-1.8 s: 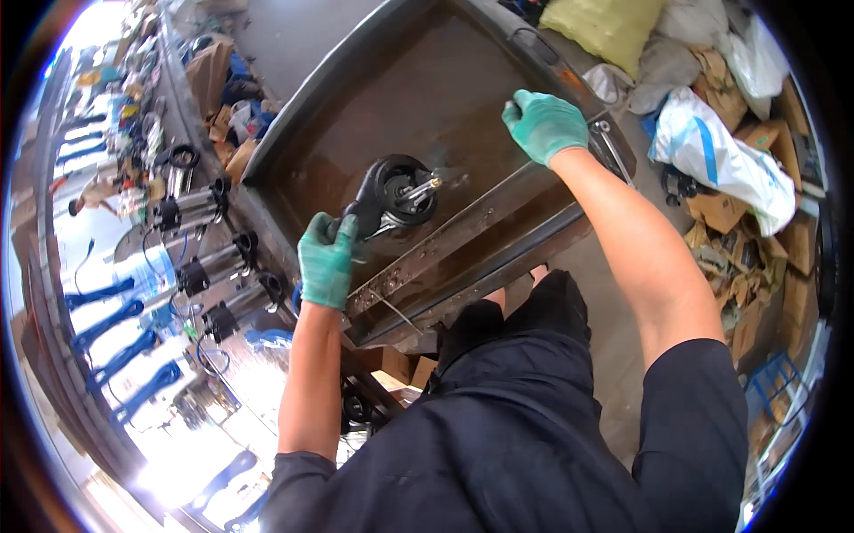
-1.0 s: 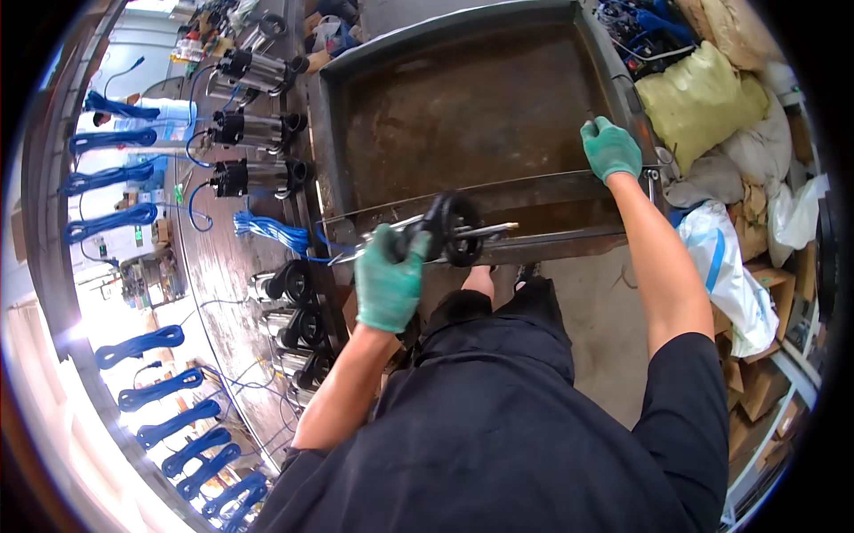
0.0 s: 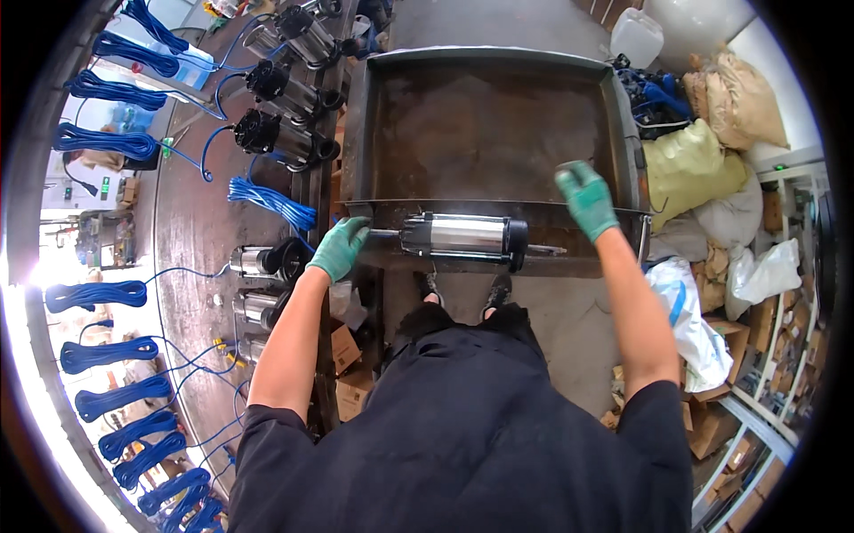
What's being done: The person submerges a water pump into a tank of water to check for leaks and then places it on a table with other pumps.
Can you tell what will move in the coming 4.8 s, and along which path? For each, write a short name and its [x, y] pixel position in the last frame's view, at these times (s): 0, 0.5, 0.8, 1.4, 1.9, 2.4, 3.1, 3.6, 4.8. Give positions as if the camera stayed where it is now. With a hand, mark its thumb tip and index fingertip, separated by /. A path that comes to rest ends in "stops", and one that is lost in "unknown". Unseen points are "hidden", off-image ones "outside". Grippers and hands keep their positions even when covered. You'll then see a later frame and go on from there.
slim metal socket driver: [378, 233] [385, 241] [391, 238] [389, 241] [390, 240] [386, 242] [387, 240] [362, 229] [353, 213]
left hand: [367, 227]/[363, 215] [376, 236]/[380, 231] [391, 231]/[389, 227] [384, 227]/[395, 233] [383, 230]/[389, 229] [380, 244]/[383, 234] [376, 231]/[383, 226] [357, 222]/[360, 229] [430, 258]/[422, 231]
right hand: [560, 175]/[563, 173] [506, 217]/[507, 215] [509, 217]/[511, 216] [509, 213]/[511, 212] [508, 212]/[510, 211] [507, 213]/[510, 211] [505, 213]/[508, 208] [506, 214]/[509, 212] [549, 238]/[556, 259]

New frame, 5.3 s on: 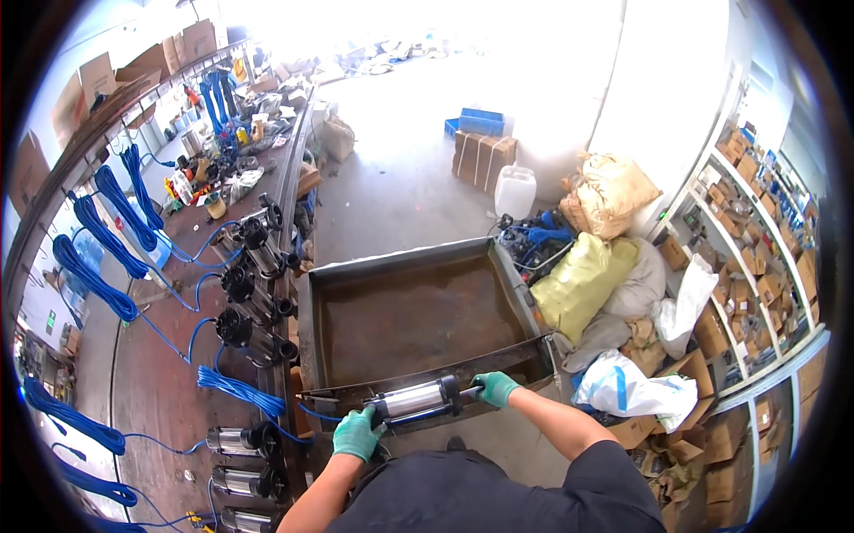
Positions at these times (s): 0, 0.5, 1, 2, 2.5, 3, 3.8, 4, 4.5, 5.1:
steel and black water pump: [414, 401] [411, 400] [411, 401] [411, 402] [411, 402] [414, 400] [472, 377] [472, 377] [433, 394] [441, 391]
metal air fitting tube: [472, 390] [470, 389] [468, 390] [483, 385] [493, 379] [544, 350] stops
left hand: [385, 426]/[373, 408] [383, 425]/[371, 407] [383, 425]/[369, 407] [347, 427]/[332, 408] [326, 424]/[324, 417] [340, 419]/[339, 424] [429, 385]/[424, 381] [430, 385]/[424, 381] [346, 403]/[347, 405] [354, 391]/[358, 395]
right hand: [472, 396]/[472, 385] [475, 395]/[463, 376] [478, 399]/[483, 389] [484, 385]/[475, 378] [510, 364]/[506, 372] [542, 361]/[546, 357] [501, 380]/[501, 368] [492, 385]/[492, 377] [486, 374]/[487, 354] [493, 374]/[497, 363]

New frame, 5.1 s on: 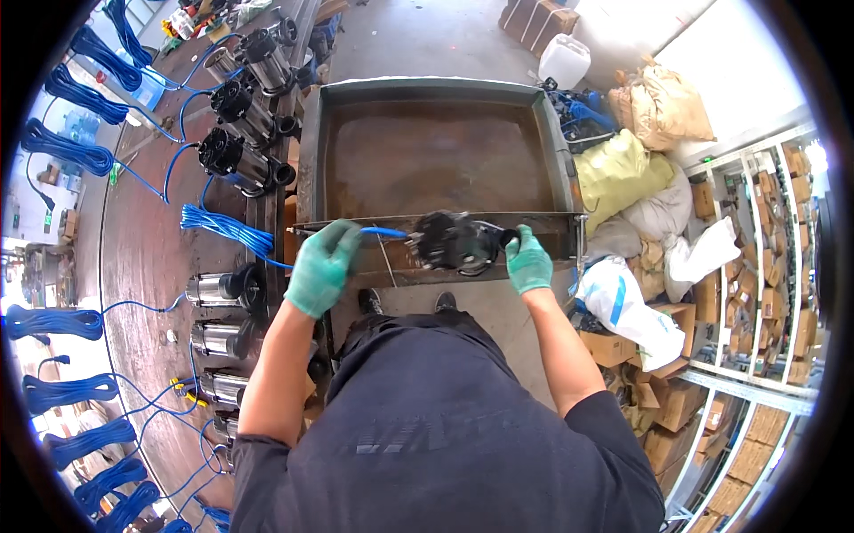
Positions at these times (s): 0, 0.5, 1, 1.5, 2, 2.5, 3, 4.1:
steel and black water pump: [458, 244] [489, 245] [491, 246] [487, 243] [485, 240] [462, 236] [414, 249] [421, 242]
coiled blue power cable: [227, 229] [227, 229] [227, 229] [227, 229] [227, 229] [227, 229] [213, 228] [75, 269]
left hand: [358, 229]/[362, 235] [437, 237]/[430, 215] [507, 398]/[515, 376] [481, 416]/[494, 390] [457, 390]/[476, 349] [375, 227]/[367, 205] [272, 234]/[256, 226] [111, 264]/[87, 263]
right hand: [514, 239]/[520, 227] [511, 259]/[520, 240] [512, 260]/[520, 243] [502, 248]/[511, 239] [504, 253]/[508, 246] [516, 241]/[517, 227] [466, 233]/[465, 224] [469, 227]/[469, 223]

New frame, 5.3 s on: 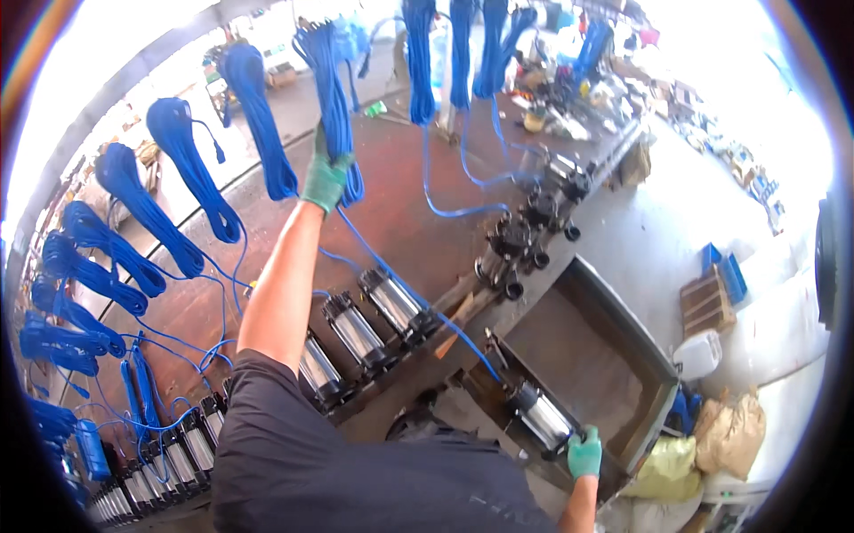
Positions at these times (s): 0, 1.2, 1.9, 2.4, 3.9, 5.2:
steel and black water pump: [543, 417] [427, 275] stops
coiled blue power cable: [331, 107] [325, 141] [287, 110] stops
rectangular metal water tank: [580, 370] [580, 370] [573, 374] [573, 380] [617, 306] [631, 287]
left hand: [346, 154]/[319, 117] [336, 152]/[310, 117] [538, 352]/[537, 345] [536, 349]/[520, 353] [601, 279]/[588, 284] [611, 263]/[610, 256]
right hand: [576, 436]/[582, 429] [458, 278]/[465, 285] [621, 434]/[620, 436] [611, 427]/[607, 435] [667, 345]/[664, 354] [664, 342]/[660, 353]

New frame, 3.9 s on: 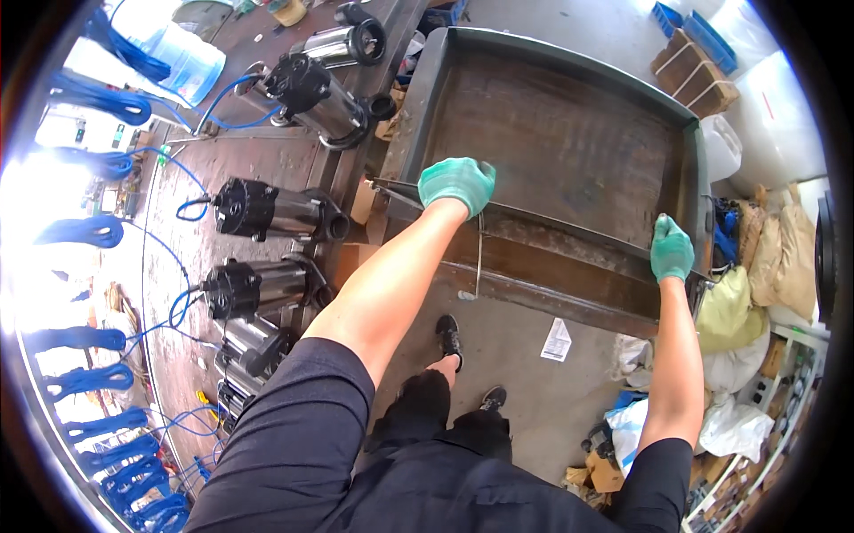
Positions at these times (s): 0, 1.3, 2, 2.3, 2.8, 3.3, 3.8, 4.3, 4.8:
steel and black water pump: [258, 286] [258, 286] [268, 294] [328, 321] [543, 227] [557, 221] [567, 221] [555, 239] [537, 232]
coiled blue power cable: [88, 163] [88, 163] [88, 163] [88, 163] [88, 163] [80, 224] [63, 227] [220, 256] [231, 260]
rectangular metal water tank: [550, 173] [555, 146] [554, 154] [561, 149] stops
left hand: [485, 163]/[472, 178] [466, 150]/[458, 136] [210, 274]/[237, 292] [204, 284]/[260, 324] [446, 200]/[459, 201] [108, 222]/[102, 239] [86, 224]/[80, 231] [240, 266]/[237, 252] [448, 210]/[442, 212]
right hand: [662, 213]/[662, 221] [657, 200]/[657, 214] [653, 190]/[653, 188] [502, 273]/[494, 249] [617, 230]/[600, 211] [621, 225]/[606, 208] [623, 228]/[609, 209] [619, 218]/[607, 204] [616, 232]/[613, 218]

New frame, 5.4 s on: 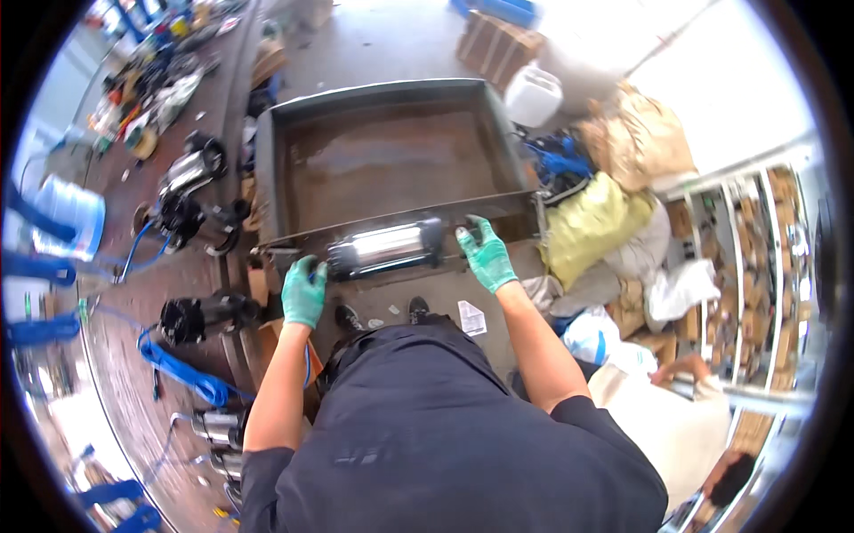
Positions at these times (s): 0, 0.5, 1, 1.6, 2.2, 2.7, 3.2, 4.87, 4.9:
metal air fitting tube: [540, 213] [538, 219] [534, 215] [455, 241] stops
left hand: [327, 266]/[314, 258] [355, 270]/[321, 256] [350, 272]/[317, 260] stops
right hand: [457, 235]/[467, 221] [532, 233]/[543, 238] [527, 227]/[527, 226] [461, 243]/[457, 238] [457, 242]/[449, 240] [453, 222]/[454, 243] [454, 243]/[448, 238] [455, 225]/[452, 247] [455, 225]/[450, 246]

